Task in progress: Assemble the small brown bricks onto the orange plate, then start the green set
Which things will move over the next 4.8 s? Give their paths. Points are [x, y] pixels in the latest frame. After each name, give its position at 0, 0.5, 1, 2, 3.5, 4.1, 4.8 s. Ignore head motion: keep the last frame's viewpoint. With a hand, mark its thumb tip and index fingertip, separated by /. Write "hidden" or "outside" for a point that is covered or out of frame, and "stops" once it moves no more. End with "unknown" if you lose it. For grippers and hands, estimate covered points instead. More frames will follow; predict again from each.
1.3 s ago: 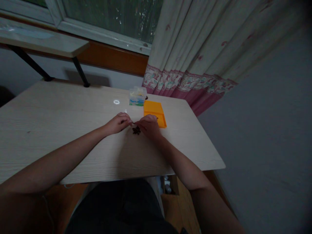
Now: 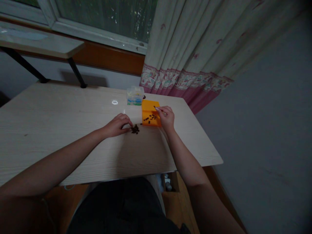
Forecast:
orange brick tool with white tip: [160, 110] [163, 110] [159, 114] [160, 115] [160, 113] [144, 123] [135, 126]
small brown brick: [155, 107] [157, 106] [155, 112] [157, 115] [157, 113] hidden hidden
left hand: [131, 130]/[132, 127] [131, 130]/[132, 128] [131, 127]/[131, 128] [131, 125]/[130, 127] [130, 125]/[130, 126] [129, 120]/[128, 122] [130, 121]/[129, 124]
right hand: [157, 108]/[155, 109] [161, 108]/[158, 108] [158, 111]/[157, 112] [158, 115]/[157, 115] [159, 112]/[157, 111] [139, 121]/[138, 119] [132, 125]/[130, 125]

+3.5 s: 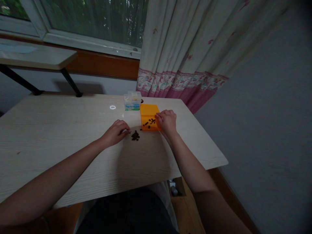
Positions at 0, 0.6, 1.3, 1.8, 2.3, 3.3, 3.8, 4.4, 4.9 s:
orange brick tool with white tip: [159, 117] [143, 128] [135, 132] [138, 130] [146, 121] [160, 114] [162, 114] [160, 116] [159, 118]
small brown brick: [130, 132] [128, 129] [129, 129] [132, 127] [141, 118] [155, 111] [157, 112] [156, 114] [155, 117]
right hand: [158, 116]/[156, 115] [139, 127]/[138, 125] [131, 132]/[130, 131] [133, 128]/[132, 128] [143, 119]/[141, 119] [157, 112]/[155, 112] [159, 112]/[157, 112] [158, 113]/[157, 114] [156, 116]/[156, 117]

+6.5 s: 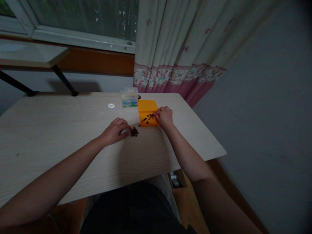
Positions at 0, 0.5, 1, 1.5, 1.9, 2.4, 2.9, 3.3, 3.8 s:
orange brick tool with white tip: [156, 114] [156, 113] [156, 113] [156, 113] [155, 114] [136, 125] [132, 128] stops
left hand: [130, 133]/[132, 130] [130, 133]/[133, 130] [130, 133]/[132, 131] [129, 129]/[130, 129] [128, 127]/[128, 128] [127, 125]/[127, 128] stops
right hand: [155, 113]/[154, 114] [155, 112]/[155, 113] [155, 112]/[154, 113] [155, 112]/[154, 113] [153, 112]/[152, 113] [132, 126]/[132, 123] [129, 130]/[128, 127] [130, 128]/[128, 128] [131, 127]/[128, 127]

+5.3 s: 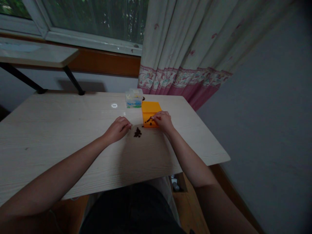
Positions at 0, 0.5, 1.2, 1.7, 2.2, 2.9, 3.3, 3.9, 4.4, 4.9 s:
orange brick tool with white tip: [156, 118] [156, 118] [156, 117] [156, 117] [155, 117] [155, 117] [148, 122] [138, 128] [137, 129] [150, 120]
small brown brick: hidden hidden hidden hidden hidden [132, 129] [131, 126] [131, 125] [133, 125] [145, 117]
left hand: [131, 125]/[130, 129] [131, 125]/[130, 129] [134, 133]/[135, 130] [134, 134]/[136, 133] [134, 133]/[133, 133] [132, 129]/[132, 129] [130, 124]/[130, 126] [131, 124]/[130, 127] stops
right hand: [153, 117]/[152, 118] [153, 117]/[153, 118] [154, 115]/[152, 116] [153, 115]/[152, 117] [153, 116]/[152, 117] [151, 116]/[150, 117] [145, 120]/[144, 121] [133, 128]/[133, 126] [133, 128]/[132, 127] [146, 118]/[145, 118]

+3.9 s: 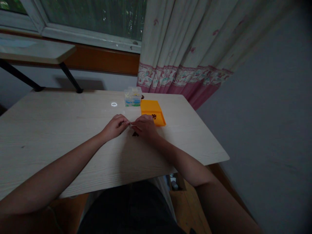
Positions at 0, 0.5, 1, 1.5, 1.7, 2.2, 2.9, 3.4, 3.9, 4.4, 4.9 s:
orange brick tool with white tip: [136, 127] [136, 127] [149, 118] [153, 117] [152, 117] [153, 117] [152, 116] [152, 116] [152, 117] [152, 116] [149, 118]
small brown brick: [130, 124] [131, 124] [143, 115] [148, 116] [148, 117] hidden hidden hidden hidden hidden hidden
left hand: [129, 123]/[129, 125] [130, 124]/[129, 126] [129, 124]/[131, 126] [129, 126]/[132, 127] [131, 130]/[132, 129] [133, 137]/[135, 131] [133, 136]/[134, 134] [131, 132]/[132, 132] [132, 135]/[133, 133] [132, 132]/[132, 132] [126, 119]/[126, 122]
right hand: [131, 127]/[131, 125] [132, 126]/[131, 125] [145, 116]/[144, 117] [150, 115]/[150, 117] [149, 116]/[149, 117] [150, 115]/[150, 116] [150, 114]/[149, 116] [149, 115]/[148, 116] [150, 114]/[149, 116] [150, 114]/[149, 116] [145, 116]/[143, 117]

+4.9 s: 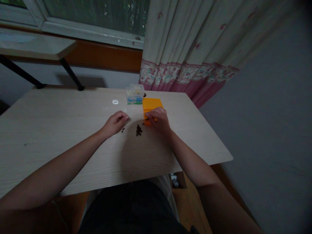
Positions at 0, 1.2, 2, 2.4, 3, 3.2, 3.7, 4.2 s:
orange brick tool with white tip: [152, 117] [137, 124] [137, 123] [144, 121] [154, 115] [157, 113] stops
small brown brick: [128, 119] [131, 120] [131, 121] [136, 119] [148, 113] [152, 112] stops
left hand: [128, 118]/[127, 120] [131, 119]/[129, 123] [131, 120]/[131, 124] [131, 120]/[134, 123] stops
right hand: [147, 115]/[146, 115] [133, 123]/[132, 122] [135, 124]/[132, 122] [137, 120]/[138, 120] [148, 114]/[148, 114] [152, 111]/[151, 113] [155, 113]/[154, 114] [154, 114]/[154, 114]

